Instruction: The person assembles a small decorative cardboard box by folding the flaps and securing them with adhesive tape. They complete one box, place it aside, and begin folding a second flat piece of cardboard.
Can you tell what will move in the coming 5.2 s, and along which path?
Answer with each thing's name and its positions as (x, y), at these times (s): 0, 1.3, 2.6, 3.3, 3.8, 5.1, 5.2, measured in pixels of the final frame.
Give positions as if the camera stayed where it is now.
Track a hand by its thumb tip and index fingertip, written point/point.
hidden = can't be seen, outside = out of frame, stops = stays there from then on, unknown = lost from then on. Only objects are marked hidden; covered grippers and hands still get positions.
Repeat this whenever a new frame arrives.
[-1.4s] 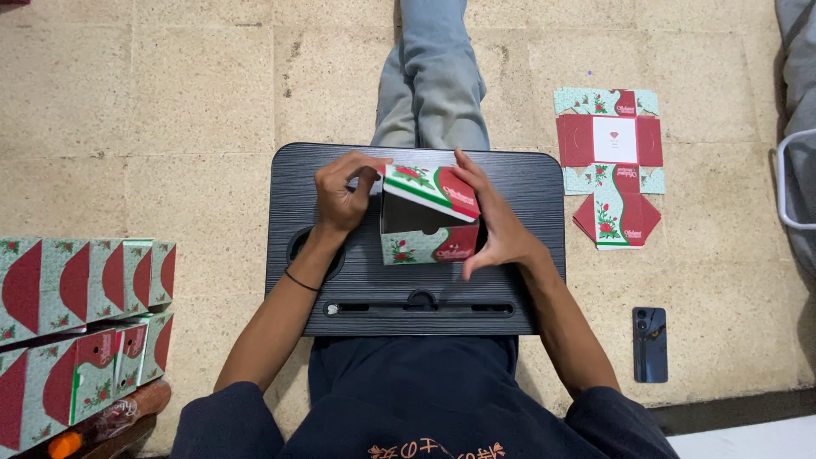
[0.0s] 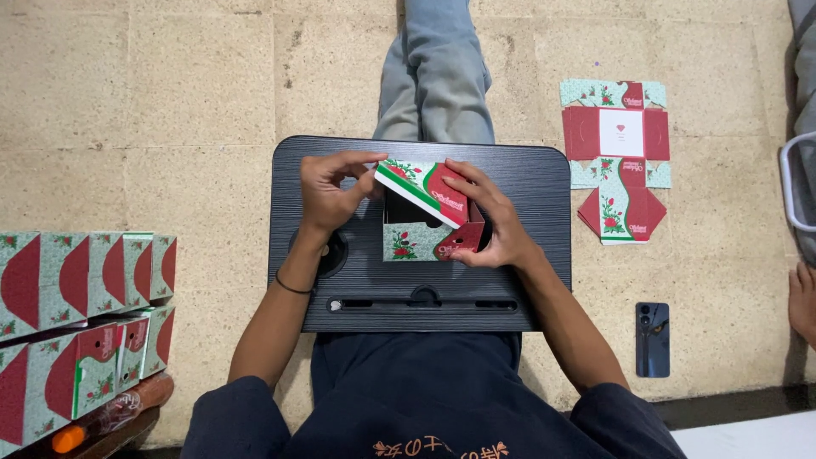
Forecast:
assembled red and green floral box: (431, 212) (423, 218) (453, 193) (449, 193) (444, 190) (437, 192) (431, 196)
left hand: (378, 173)/(384, 154) (372, 166)/(374, 154) (426, 222)/(419, 172) (426, 263)/(435, 180) (424, 243)/(431, 184) (409, 173)/(413, 141) (403, 177)/(406, 149)
right hand: (447, 261)/(445, 180) (439, 266)/(435, 184) (471, 231)/(480, 160) (457, 237)/(459, 168) (444, 244)/(455, 167) (473, 183)/(478, 144) (476, 175)/(477, 154)

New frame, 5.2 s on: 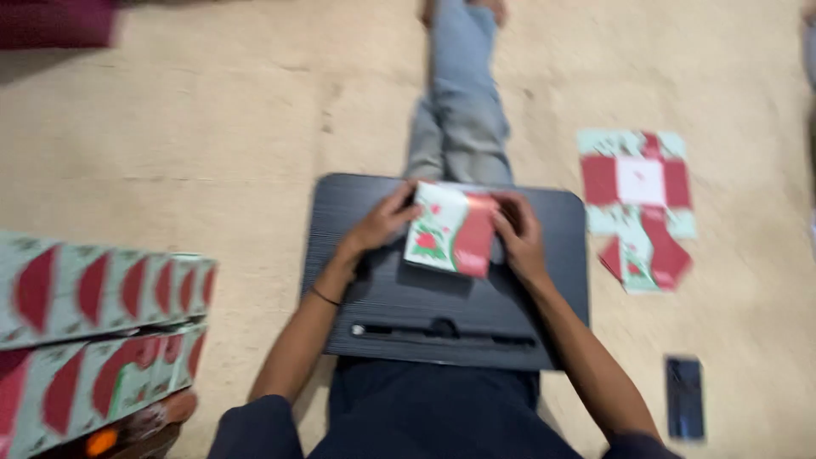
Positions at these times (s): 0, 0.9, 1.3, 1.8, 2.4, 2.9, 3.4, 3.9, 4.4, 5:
assembled red and green floral box: (450, 231) (424, 246) (434, 249) (450, 275) (409, 282) outside outside outside outside hidden
left hand: (424, 212)/(429, 187) (422, 213)/(411, 175) (443, 310)/(436, 230) (432, 331)/(445, 265) (400, 340)/(416, 265) outside outside outside unknown
right hand: (492, 212)/(494, 194) (473, 237)/(498, 252) (474, 235)/(495, 252) (469, 239)/(481, 235) (481, 222)/(468, 220) (473, 222)/(464, 228) (469, 223)/(461, 229) (468, 224)/(460, 229) (469, 221)/(461, 226) (457, 230)/(454, 231)

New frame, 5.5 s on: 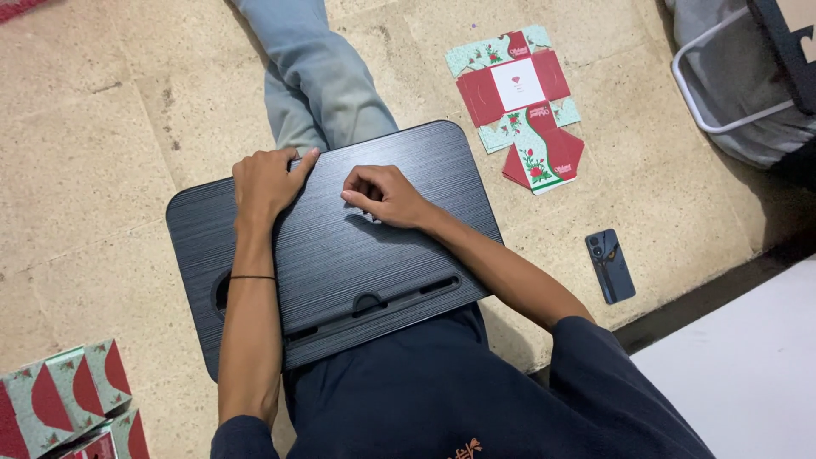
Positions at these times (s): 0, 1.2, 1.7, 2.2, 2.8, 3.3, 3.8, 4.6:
flat floral cardboard box blank: (525, 108) (525, 108) (525, 108) (526, 111) (522, 112) (585, 59) (467, 85) (370, 222)
left hand: (318, 150)/(294, 178) (326, 149)/(307, 168) (327, 145)/(310, 165) (327, 146)/(310, 164) (326, 149)/(308, 166) (329, 159)/(310, 154) (333, 176)/(329, 164) (243, 277)/(218, 257)
right hand: (341, 195)/(344, 195) (486, 97)/(484, 98) (486, 150)/(501, 136) (504, 145)/(505, 146) (506, 147)/(507, 146) (646, 57)/(652, 78) (499, 172)/(497, 170) (341, 306)/(347, 306)

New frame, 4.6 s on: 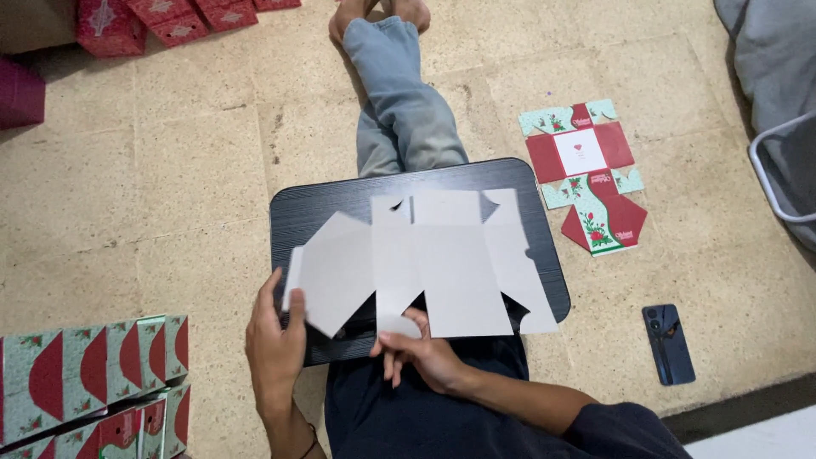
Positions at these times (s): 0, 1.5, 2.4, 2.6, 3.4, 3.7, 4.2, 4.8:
flat floral cardboard box blank: (421, 264) (340, 267) (320, 286) (320, 281) (318, 276) (315, 278) (304, 276) (309, 273)
left hand: (303, 292)/(283, 270) (391, 312)/(384, 275) (420, 290)/(418, 268) (419, 289)/(422, 269) (427, 302)/(409, 282) (427, 301)/(413, 284) (415, 296)/(415, 295) (419, 292)/(419, 294)
right hand: (380, 338)/(386, 339) (445, 275)/(466, 233) (423, 279)/(418, 281) (429, 276)/(420, 278) (425, 283)/(420, 289) (417, 287)/(412, 295) (425, 276)/(427, 280) (427, 286)/(431, 270)

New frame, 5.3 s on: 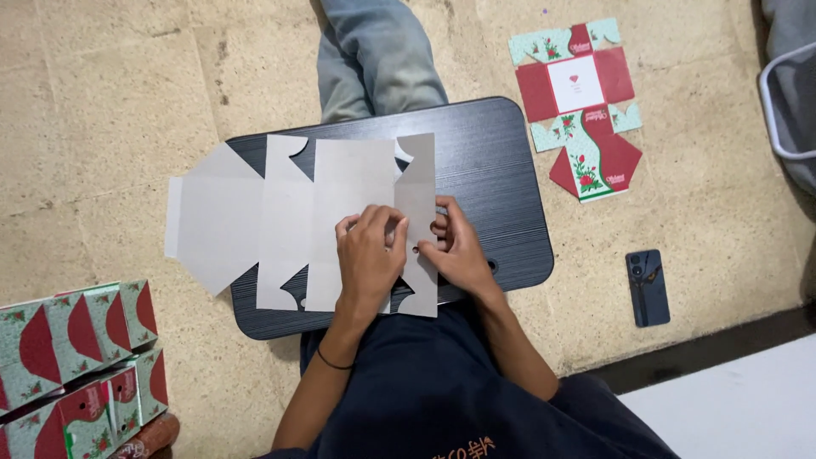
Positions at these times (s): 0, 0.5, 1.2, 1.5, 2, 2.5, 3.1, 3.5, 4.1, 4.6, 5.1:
flat floral cardboard box blank: (312, 223) (325, 220) (326, 216) (326, 218) (324, 218) (322, 215) (327, 187) (408, 150) stops
left hand: (405, 218)/(403, 220) (419, 209)/(419, 204) (431, 203)/(429, 197) (430, 203)/(428, 202) (420, 200)/(419, 202) (408, 202)/(405, 205) (374, 198)/(373, 202) (255, 277)/(257, 272) (279, 288)/(276, 284) (270, 283)/(275, 274) (272, 280)/(270, 273)
right hand: (420, 243)/(420, 206) (429, 244)/(428, 202) (427, 219)/(432, 202) (434, 211)/(434, 209) (430, 211)/(428, 208) (435, 206)/(433, 202) (439, 199)/(439, 197) (499, 179)/(510, 177) (498, 177)/(508, 188) (495, 176)/(499, 179) (495, 176)/(501, 186)

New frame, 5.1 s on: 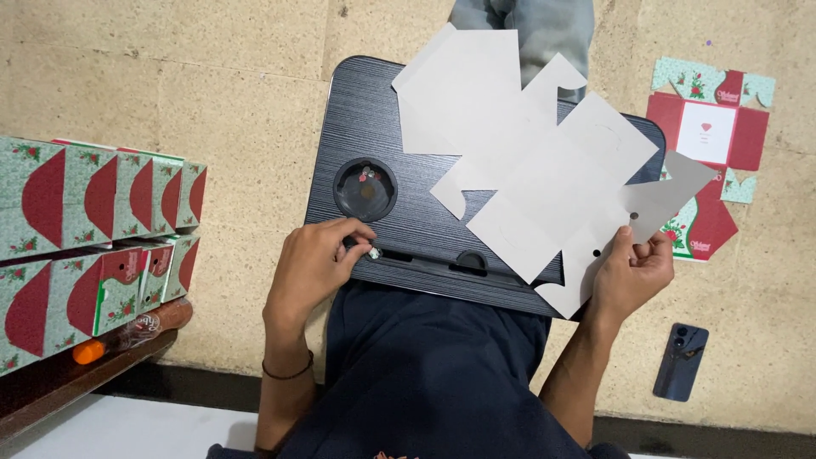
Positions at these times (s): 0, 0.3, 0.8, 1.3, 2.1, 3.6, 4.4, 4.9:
flat floral cardboard box blank: (539, 166) (527, 155) (515, 157) (528, 150) (392, 187) (394, 161) (404, 161) (401, 158)
left hand: (372, 248)/(372, 239) (364, 249)/(368, 227) (361, 252)/(362, 235) (399, 246)/(393, 182) (353, 286)/(349, 215) (496, 199)/(514, 172) (496, 206)/(510, 162) (491, 205)/(515, 167)
right hand: (629, 226)/(633, 239) (627, 216)/(638, 212) (621, 207)/(630, 200) (636, 198)/(645, 190) (547, 203)/(553, 177) (509, 169)/(541, 100) (547, 154)/(529, 157) (506, 136)/(529, 140)

